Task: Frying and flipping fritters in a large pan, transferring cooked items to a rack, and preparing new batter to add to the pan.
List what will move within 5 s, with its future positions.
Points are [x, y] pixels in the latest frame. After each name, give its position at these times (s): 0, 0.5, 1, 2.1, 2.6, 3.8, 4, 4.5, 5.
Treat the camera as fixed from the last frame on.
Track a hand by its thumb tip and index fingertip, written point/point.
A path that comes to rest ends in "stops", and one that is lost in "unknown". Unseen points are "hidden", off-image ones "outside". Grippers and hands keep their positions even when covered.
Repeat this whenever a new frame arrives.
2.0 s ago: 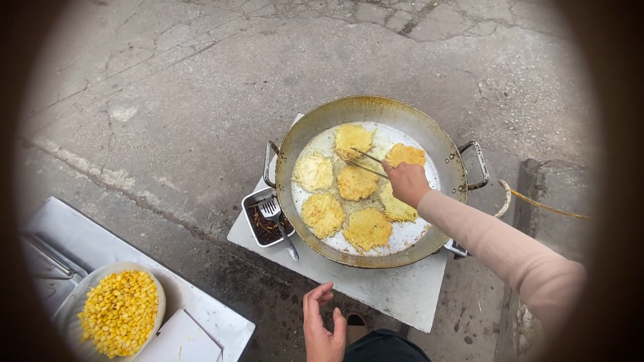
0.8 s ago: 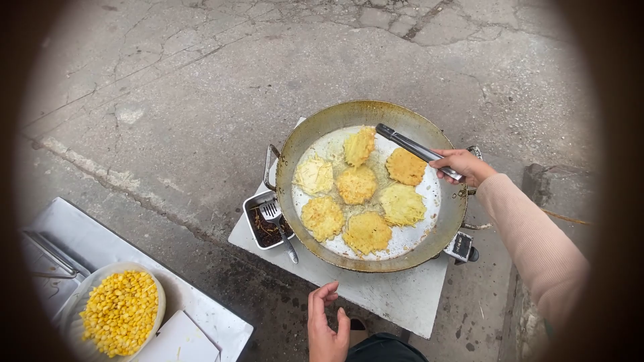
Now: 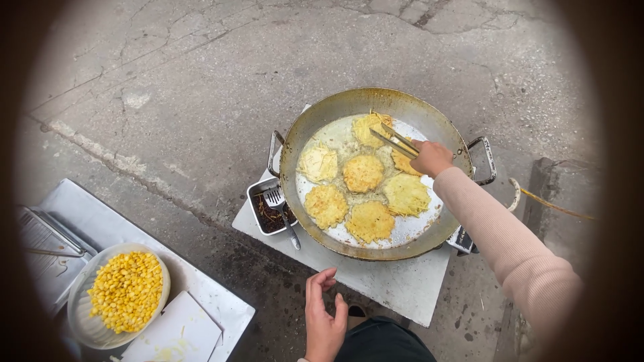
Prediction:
metal tongs: [396, 142] [384, 180] [403, 195] [431, 174] [423, 168] [299, 189] [170, 301] outside outside
round yellow fritter: [371, 129] [377, 142] stops
golden-brown fritter: [406, 159] [406, 159] [406, 159] [415, 162] [408, 177] stops
left hand: [336, 293]/[334, 271] [335, 297]/[334, 273] [345, 302]/[345, 276] [351, 318]/[353, 292] [341, 313]/[341, 289] outside outside outside outside
right hand: [422, 162]/[411, 145] [408, 204]/[403, 179] [427, 223]/[422, 197] [452, 201]/[449, 178] [449, 192]/[439, 168] [326, 230]/[318, 195] [205, 340]/[185, 304] outside outside

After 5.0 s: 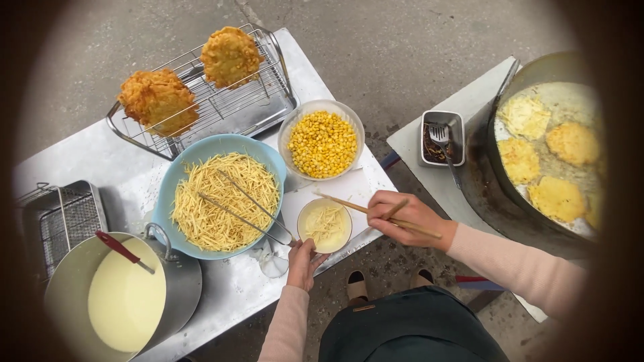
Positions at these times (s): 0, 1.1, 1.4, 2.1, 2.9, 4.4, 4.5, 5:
small patterned bowl: [324, 225] [596, 72] [578, 75] [577, 74] [588, 66] [584, 56] stops
pair of wooden chopsticks: [378, 214] outside outside outside outside [637, 106] [633, 106] outside
pale shredded batter fritter: [324, 226] [616, 76] [589, 76] [615, 67] [620, 85] [615, 82] [614, 83] [610, 83]
left hand: [318, 247]/[311, 239] [616, 78]/[587, 52] [590, 73]/[560, 61] [591, 75]/[568, 54] [599, 79]/[599, 50] [604, 65]/[579, 46] stops
right hand: [367, 220]/[363, 224] outside outside outside outside [636, 93]/[624, 99] [640, 92]/[627, 98] outside

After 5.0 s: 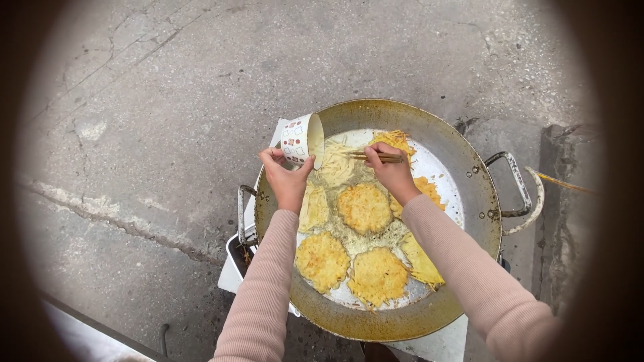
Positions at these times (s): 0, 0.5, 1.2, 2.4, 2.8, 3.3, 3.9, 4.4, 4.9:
small patterned bowl: [302, 140] [301, 142] [301, 143] [303, 143] [280, 149] [271, 156] [277, 157] [280, 170] [285, 172]
pair of wooden chopsticks: [373, 157] [359, 166] [381, 172] [380, 168] [362, 174] [344, 183] [357, 188] [391, 167] [387, 172]
left hand: [313, 157]/[279, 155] [310, 158]/[277, 156] [311, 158]/[279, 157] [315, 164]/[284, 160] [289, 171]/[256, 183] [281, 175]/[247, 188] [283, 176]/[252, 189] [283, 188]/[255, 202] [287, 192]/[260, 206]
right hand: [363, 151]/[361, 157] [347, 160]/[345, 164] [370, 166]/[367, 171] [375, 161]/[371, 164] [354, 175]/[353, 178] [335, 180]/[333, 185] [347, 180]/[346, 188] [385, 156]/[381, 162] [378, 162]/[375, 168]

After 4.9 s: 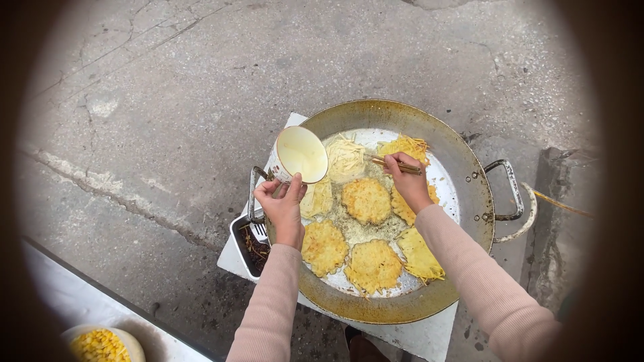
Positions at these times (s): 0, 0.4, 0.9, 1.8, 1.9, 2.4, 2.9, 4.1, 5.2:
small patterned bowl: [299, 155] [298, 156] [235, 272] outside outside outside outside outside outside
pair of wooden chopsticks: [393, 165] [389, 153] [330, 258] outside outside outside outside outside outside
left hand: [299, 174]/[272, 184] [299, 176]/[272, 186] [228, 308]/[209, 293] outside outside outside outside outside outside
right hand: [386, 155]/[383, 161] [386, 144]/[379, 151] [340, 235]/[325, 254] outside outside outside outside outside outside

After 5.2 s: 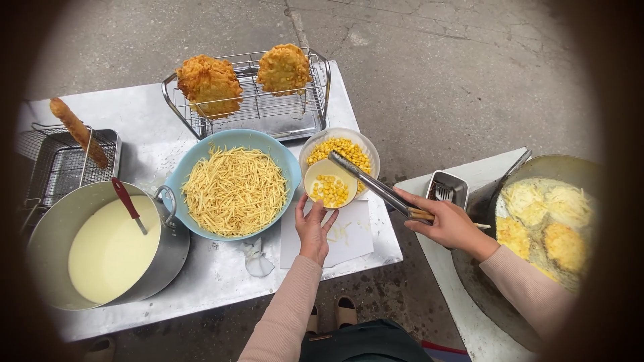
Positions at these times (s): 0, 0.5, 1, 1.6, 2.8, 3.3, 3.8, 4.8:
metal tongs: [372, 183] [342, 181] [227, 197] [247, 204] stops
small patterned bowl: [331, 183] [293, 232] [179, 309] [98, 339] [17, 302] [69, 256] [34, 288] [243, 216]
pair of wooden chopsticks: [446, 219] [414, 203] [286, 187] [126, 169] [165, 142] [153, 181] [155, 186] [246, 217]
red-handled ladle: [130, 206] [130, 206] [130, 206] [135, 216] [122, 207] [92, 223] [103, 211] [133, 206]
left hand: [322, 202]/[306, 195] [279, 254]/[272, 249] [154, 346]/[158, 329] outside [16, 322]/outside [34, 294]/[30, 304] [11, 330]/[2, 340] [213, 238]/[204, 220]
right hand: [408, 227]/[397, 190] [365, 211]/[355, 178] [230, 213]/[233, 182] [129, 209]/[138, 210] [128, 186]/[139, 184] [103, 221]/[106, 214] [117, 215]/[129, 213] [221, 216]/[231, 221]

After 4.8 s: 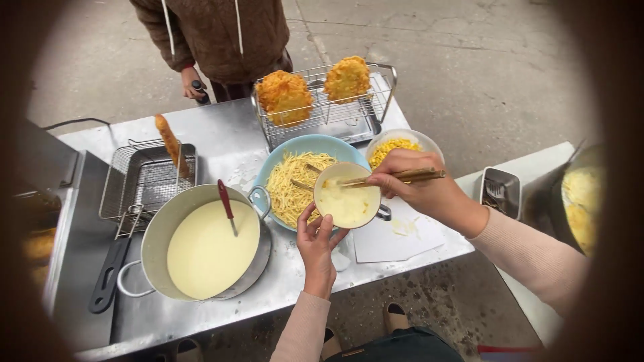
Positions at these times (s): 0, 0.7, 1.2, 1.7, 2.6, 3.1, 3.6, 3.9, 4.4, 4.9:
metal tongs: [314, 185] [314, 185] [314, 185] [314, 185] [314, 185] [314, 185] [314, 185] [314, 185] [335, 180] [491, 216]
small patterned bowl: [347, 195] [399, 186] [403, 188] [419, 198] [382, 223] stops
pair of wooden chopsticks: [390, 178] [486, 162] [513, 162] [550, 175] [464, 209] [467, 230] [411, 231] [400, 221] stops
left hand: [331, 212]/[313, 201] [380, 200]/[351, 185] [386, 201]/[356, 189] [405, 212]/[384, 206] [368, 244]/[344, 242] [331, 256]/[330, 255] [348, 268]/[326, 255] [335, 268]/[317, 258] [355, 258]/[354, 264] [427, 246]/[421, 230]
right hand: [368, 179]/[374, 185] [446, 164]/[452, 173] [470, 162]/[474, 172] [526, 167]/[518, 186] [455, 205]/[447, 215] [452, 231]/[448, 240] [404, 254]/[402, 243] [418, 230]/[400, 214] [358, 209]/[357, 182] [498, 259]/[496, 232]

